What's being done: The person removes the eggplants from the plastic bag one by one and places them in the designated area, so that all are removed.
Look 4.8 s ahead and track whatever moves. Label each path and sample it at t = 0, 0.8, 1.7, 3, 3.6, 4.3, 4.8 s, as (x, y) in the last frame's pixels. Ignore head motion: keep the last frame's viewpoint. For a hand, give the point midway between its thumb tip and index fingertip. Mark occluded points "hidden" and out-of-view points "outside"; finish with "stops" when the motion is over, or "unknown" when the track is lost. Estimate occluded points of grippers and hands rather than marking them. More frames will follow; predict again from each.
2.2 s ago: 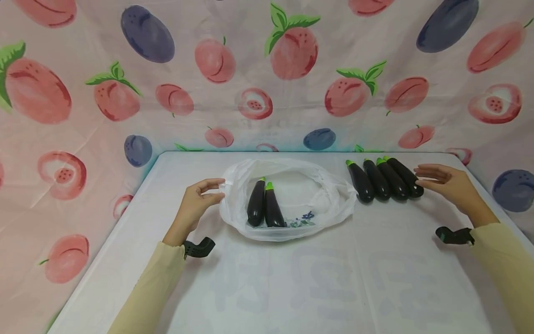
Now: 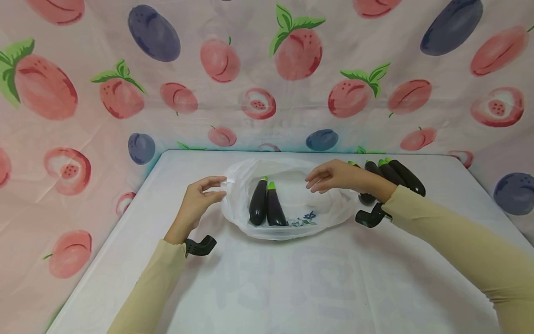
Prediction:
right hand: (310, 186) (289, 188) (280, 197) (275, 199) stops

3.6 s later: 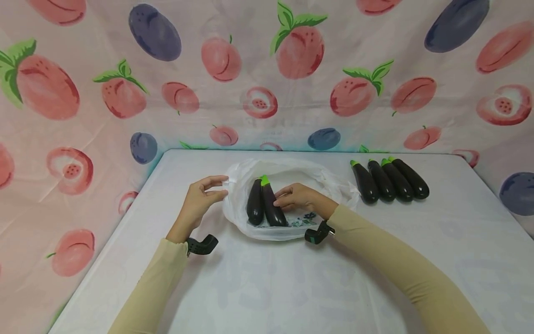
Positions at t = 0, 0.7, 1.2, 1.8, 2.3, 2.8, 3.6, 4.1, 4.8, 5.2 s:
dark purple eggplant with green stem: (271, 203) (271, 202) (272, 200) (276, 198) (281, 194) (294, 191) (326, 187) (350, 188) (379, 197) (387, 204)
right hand: (275, 200) (274, 201) (276, 199) (279, 195) (285, 190) (298, 186) (329, 183) (353, 183) (381, 192) (390, 200)

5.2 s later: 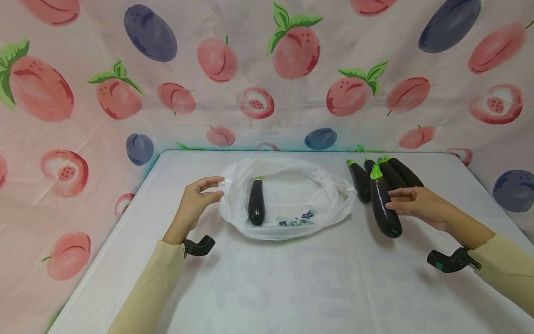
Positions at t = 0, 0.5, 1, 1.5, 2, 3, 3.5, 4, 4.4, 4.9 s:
dark purple eggplant with green stem: (384, 203) (395, 212) (402, 218) (405, 223) (405, 225) (407, 228) stops
right hand: (386, 199) (398, 207) (405, 213) (409, 218) (409, 220) (411, 221) (411, 220) (411, 214) (414, 206) (404, 196)

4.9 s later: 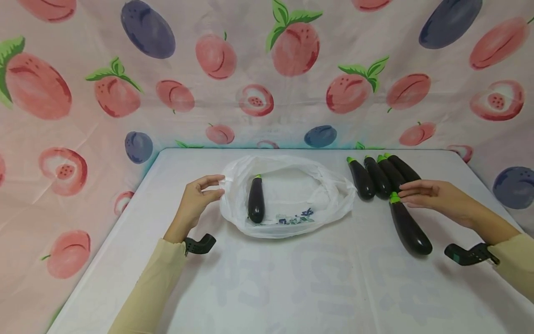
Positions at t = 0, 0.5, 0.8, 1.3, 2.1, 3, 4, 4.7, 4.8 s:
right hand: (404, 194) (379, 187) (366, 183) (343, 182) (309, 174) (284, 177) (271, 186) (263, 191) (262, 191)

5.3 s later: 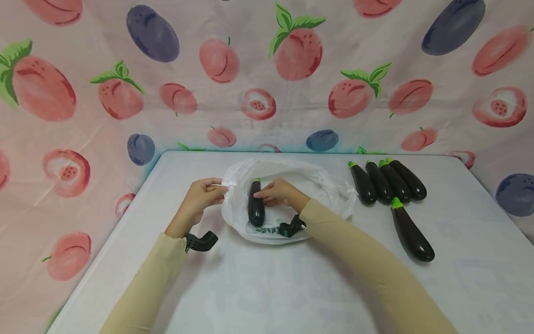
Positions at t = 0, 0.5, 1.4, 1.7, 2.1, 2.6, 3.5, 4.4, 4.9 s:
dark purple eggplant with green stem: (256, 202) (256, 203) (253, 205) (254, 205) (257, 206) (259, 202) (265, 203) (266, 196) (273, 190)
right hand: (259, 195) (258, 195) (252, 198) (254, 199) (258, 199) (261, 195) (267, 194) (269, 190) (276, 185)

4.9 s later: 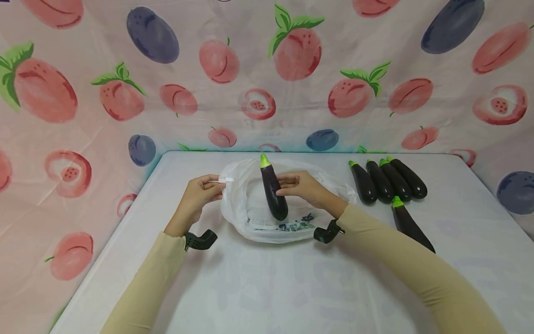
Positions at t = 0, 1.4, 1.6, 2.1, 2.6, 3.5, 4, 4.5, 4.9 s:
dark purple eggplant with green stem: (273, 189) (329, 175) (339, 174) (366, 175) (393, 180) (424, 197) (435, 207) (438, 214) (437, 221)
right hand: (276, 185) (332, 169) (342, 169) (370, 169) (395, 173) (426, 189) (435, 198) (438, 205) (438, 211)

